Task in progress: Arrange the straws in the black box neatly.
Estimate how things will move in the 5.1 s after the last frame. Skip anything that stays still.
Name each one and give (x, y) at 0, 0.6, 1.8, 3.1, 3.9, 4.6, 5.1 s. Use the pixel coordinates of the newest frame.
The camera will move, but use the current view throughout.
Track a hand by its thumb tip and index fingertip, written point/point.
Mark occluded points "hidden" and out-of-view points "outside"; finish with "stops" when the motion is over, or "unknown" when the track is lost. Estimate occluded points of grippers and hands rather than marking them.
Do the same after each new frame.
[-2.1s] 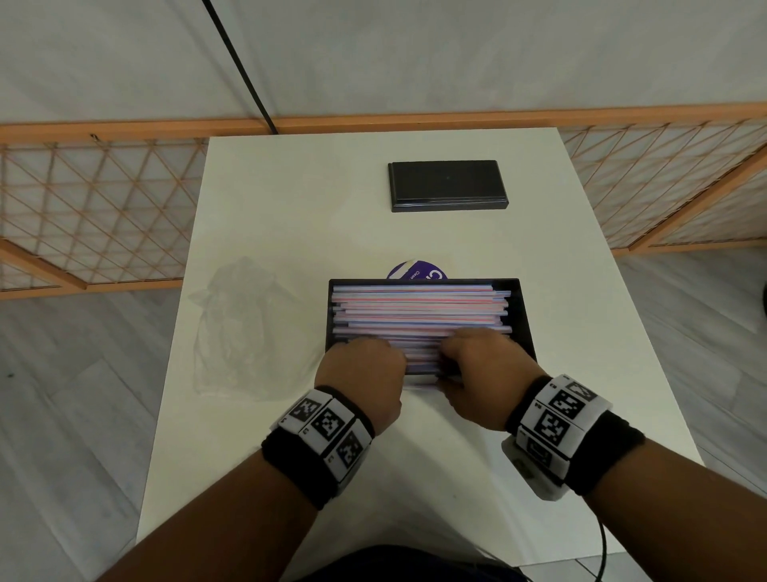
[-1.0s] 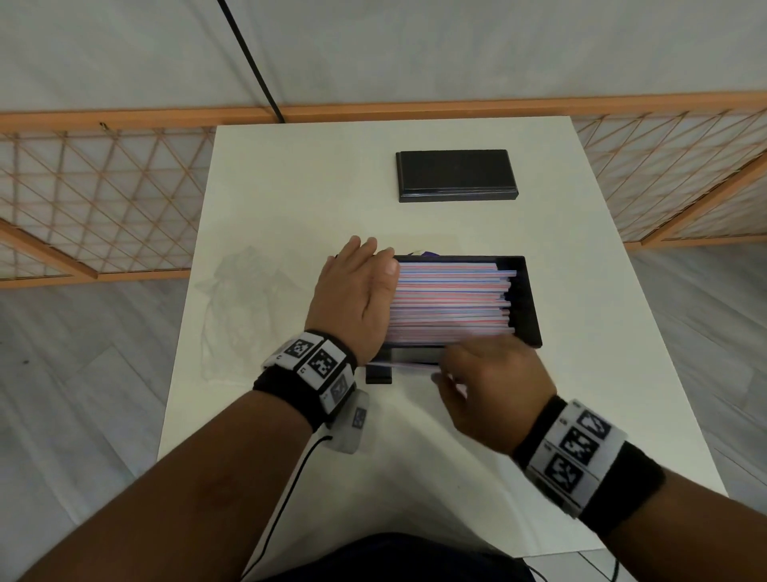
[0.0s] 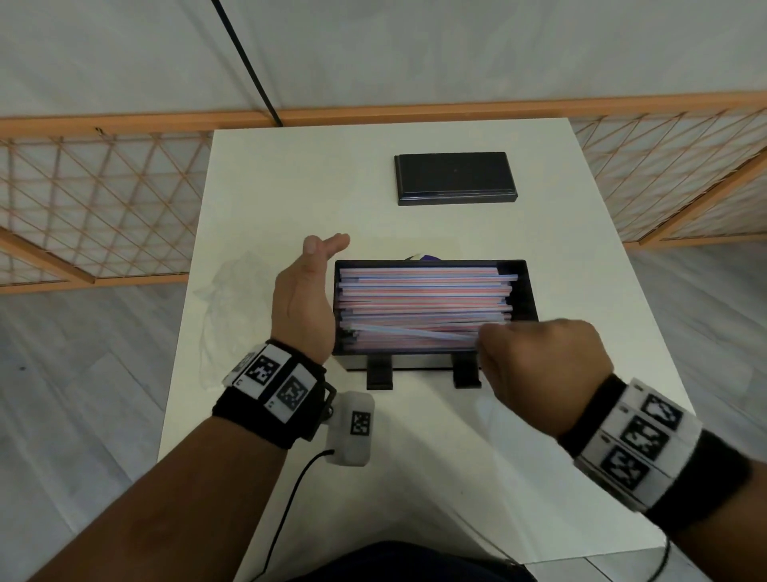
black straw box: (435, 313) (438, 311) (423, 276) (432, 304) (429, 304) (436, 305) (436, 303)
bunch of pink and blue straws: (425, 306) (422, 308) (422, 276) (418, 300) (417, 303) (430, 302) (430, 302)
single striped straw: hidden hidden (392, 346) (378, 370) hidden hidden hidden
left hand: (300, 244)/(343, 237) (344, 257)/(359, 248) (316, 226)/(344, 252) (345, 378)/(343, 379) (365, 257)/(366, 239) (368, 266)/(373, 263) (366, 265)/(374, 268)
right hand: (512, 377)/(513, 374) (387, 348)/(412, 296) (529, 260)/(536, 284) (434, 326)/(448, 325) (440, 300)/(444, 284) (394, 422)/(371, 373) (424, 410)/(425, 396)

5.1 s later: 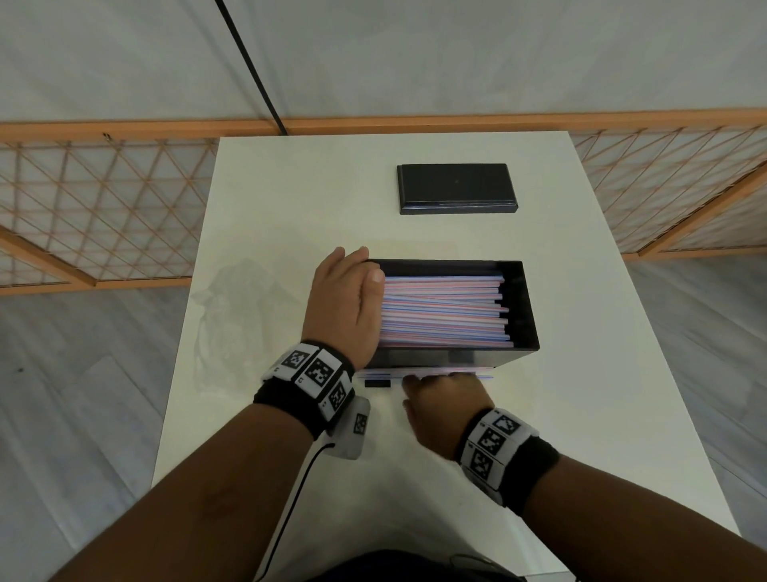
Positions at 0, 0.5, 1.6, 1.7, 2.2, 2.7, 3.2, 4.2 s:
left hand: (369, 273)/(377, 276) (370, 275)/(377, 283) (359, 262)/(360, 251) (366, 272)/(362, 253) (386, 322)/(394, 320) (325, 270)/(341, 258) (329, 252)/(350, 271) (333, 246)/(360, 269)
right hand: (424, 418)/(425, 404) (448, 420)/(445, 413) (397, 358)/(424, 305) (399, 356)/(428, 307) (420, 363)/(441, 359) (440, 337)/(468, 339) (514, 300)/(528, 310) (522, 285)/(530, 310)

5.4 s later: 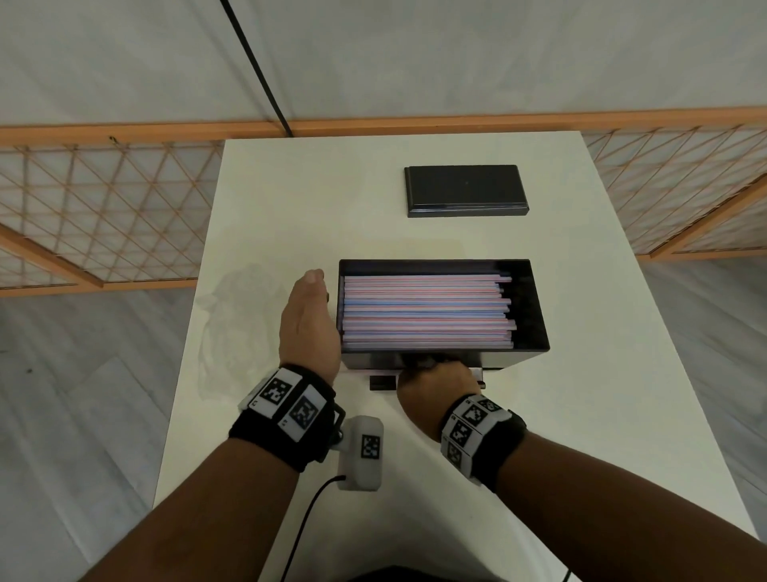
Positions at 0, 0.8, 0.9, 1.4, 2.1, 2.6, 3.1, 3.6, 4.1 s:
single striped straw: (381, 372) (367, 378) (368, 379) (366, 379) hidden hidden hidden hidden hidden
left hand: (306, 272)/(316, 272) (291, 287)/(321, 297) (291, 290)/(319, 303) (302, 312)/(325, 338) (342, 257)/(366, 263) (353, 274)/(373, 278) (347, 273)/(372, 277) (317, 261)/(359, 265) (319, 254)/(336, 256)
right hand: (441, 422)/(437, 416) (441, 414)/(436, 413) (437, 408)/(433, 409) (413, 386)/(415, 394) (475, 339)/(476, 340) (416, 367)/(434, 356) (414, 351)/(428, 344) (428, 285)/(429, 301) (432, 272)/(430, 281)

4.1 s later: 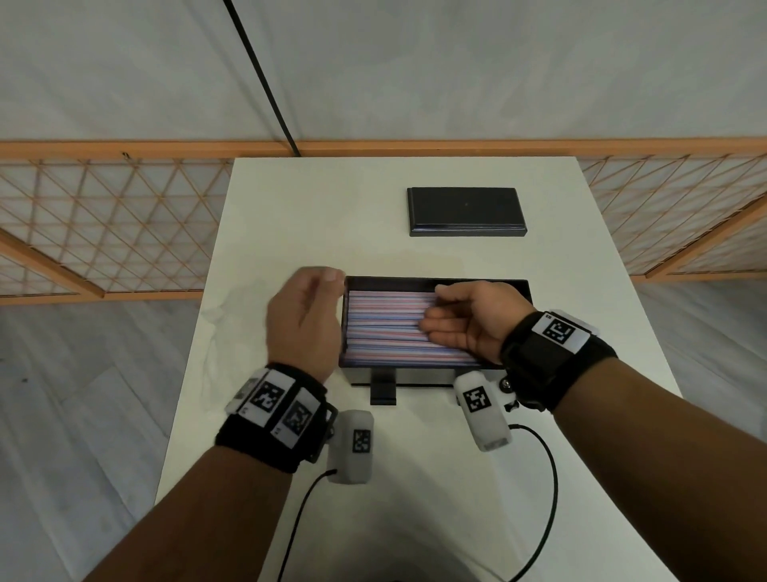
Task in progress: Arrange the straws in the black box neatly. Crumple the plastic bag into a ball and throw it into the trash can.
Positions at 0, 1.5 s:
bunch of pink and blue straws: (419, 326) (452, 331)
clear plastic bag: (240, 340) (360, 280)
left hand: (327, 273)/(343, 275) (359, 252)/(358, 234)
right hand: (434, 291)/(431, 300) (323, 324)/(299, 326)

